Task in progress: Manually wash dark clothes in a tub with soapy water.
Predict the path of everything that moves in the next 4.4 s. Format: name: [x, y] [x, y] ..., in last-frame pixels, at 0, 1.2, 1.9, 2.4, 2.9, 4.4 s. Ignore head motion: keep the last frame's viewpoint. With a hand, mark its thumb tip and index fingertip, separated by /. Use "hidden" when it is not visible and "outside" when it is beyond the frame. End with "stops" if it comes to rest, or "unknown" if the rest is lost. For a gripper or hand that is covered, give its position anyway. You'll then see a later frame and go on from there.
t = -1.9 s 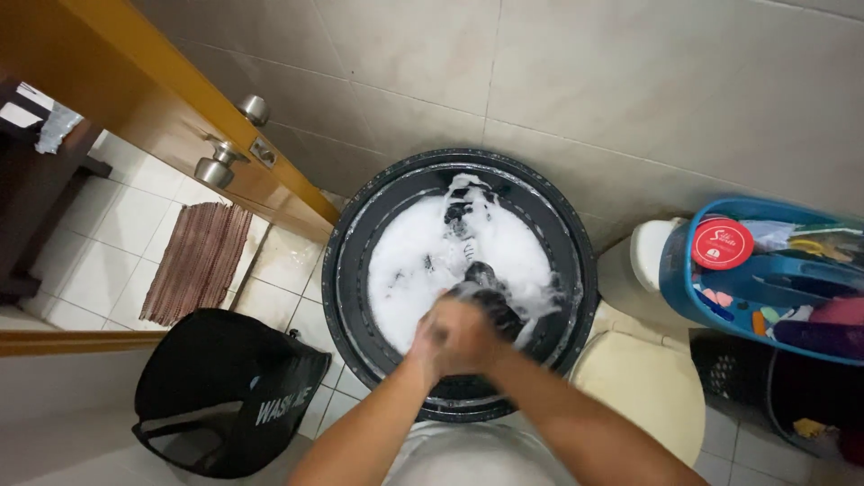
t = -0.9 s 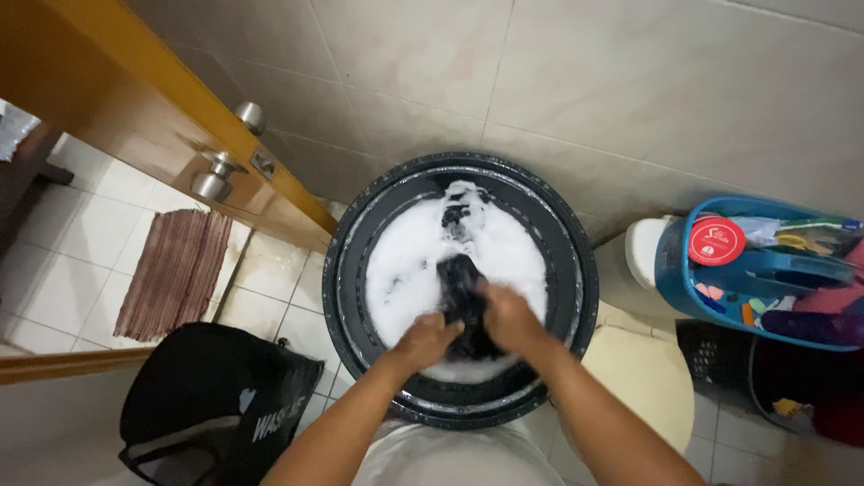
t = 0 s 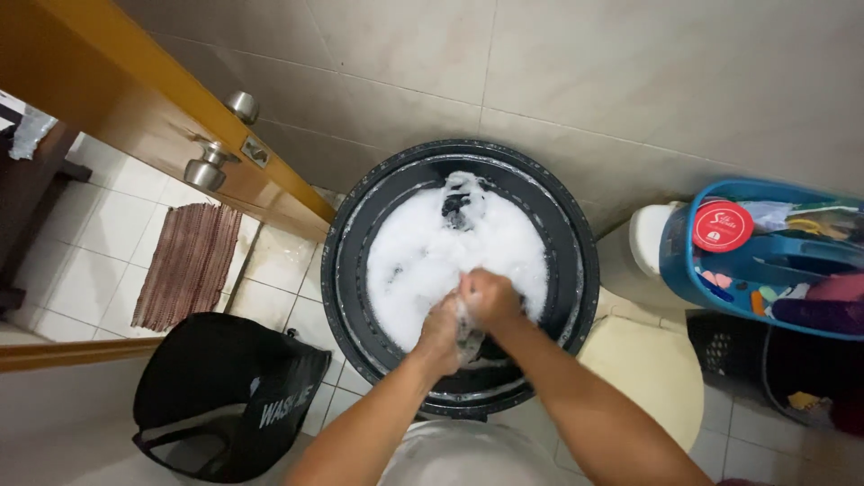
wet black garment: [470, 332] [463, 302] [458, 313] [444, 308] [447, 301] [444, 301]
left hand: [452, 281]/[474, 292] [404, 313]/[410, 269] [441, 302]/[449, 278] [425, 290]/[449, 292] [412, 280]/[424, 271] [417, 309]/[444, 274]
right hand: [453, 288]/[462, 296] [517, 316]/[509, 305] [506, 314]/[507, 305] [468, 342]/[475, 300] [468, 279]/[468, 282] [464, 304]/[454, 297]

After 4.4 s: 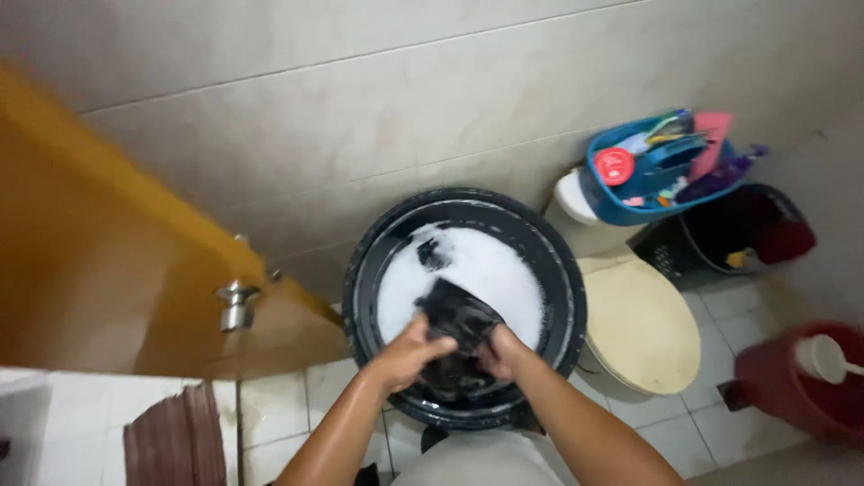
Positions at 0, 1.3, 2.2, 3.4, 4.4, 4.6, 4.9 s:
wet black garment: [458, 332] [430, 332] [459, 339] [454, 346] [463, 354] [461, 352] [447, 346]
left hand: [448, 342]/[447, 308] [435, 347]/[438, 343] [426, 338]/[438, 342] [419, 388]/[412, 392] [420, 356]/[420, 350] [394, 346]/[390, 346] [411, 316]/[425, 317]
right hand: [471, 329]/[459, 330] [459, 326]/[446, 324] [430, 365]/[422, 354] [418, 410]/[420, 392] [474, 340]/[492, 333] [516, 329]/[522, 333] [482, 318]/[460, 331]

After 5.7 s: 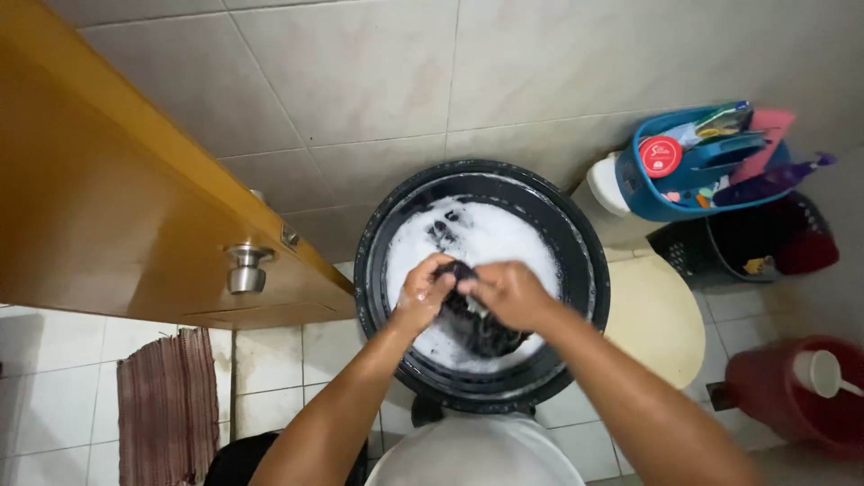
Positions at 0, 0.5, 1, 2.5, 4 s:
wet black garment: [475, 320] [490, 295] [495, 332] [513, 288] [476, 299]
left hand: [458, 279]/[459, 269] [436, 270]/[443, 257] [469, 340]/[464, 344] [439, 278]/[445, 286] [482, 299]/[473, 309]
right hand: [467, 296]/[476, 298] [552, 262]/[540, 259] [532, 312]/[521, 292] [567, 246]/[565, 232] [498, 336]/[494, 309]

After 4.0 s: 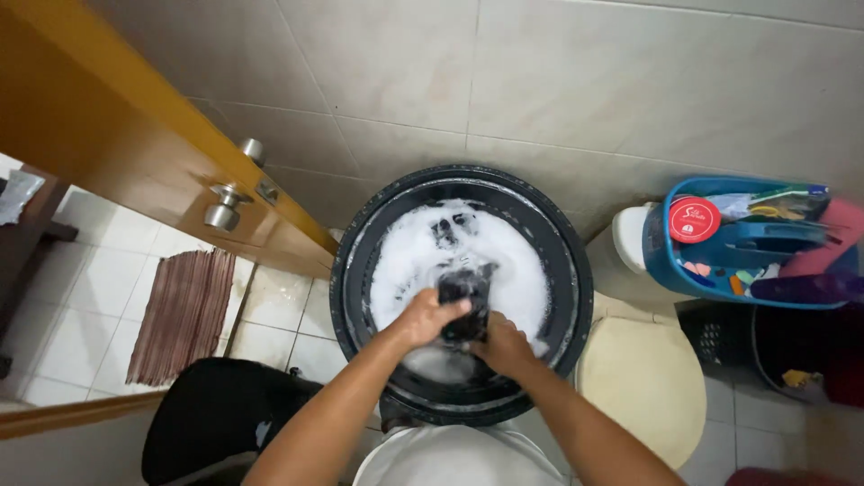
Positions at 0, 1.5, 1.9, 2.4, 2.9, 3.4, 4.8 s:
wet black garment: [463, 305] [477, 313] [496, 331] [500, 273] [495, 332] [453, 329] [465, 294]
left hand: [463, 307]/[454, 313] [456, 299]/[470, 301] [496, 305]/[499, 306] unknown
right hand: [473, 349]/[481, 322] [491, 305]/[479, 308] [488, 301]/[486, 294] [514, 231]/[506, 222] [607, 304]/[590, 301] [508, 321]/[502, 303] [491, 303]/[479, 271]

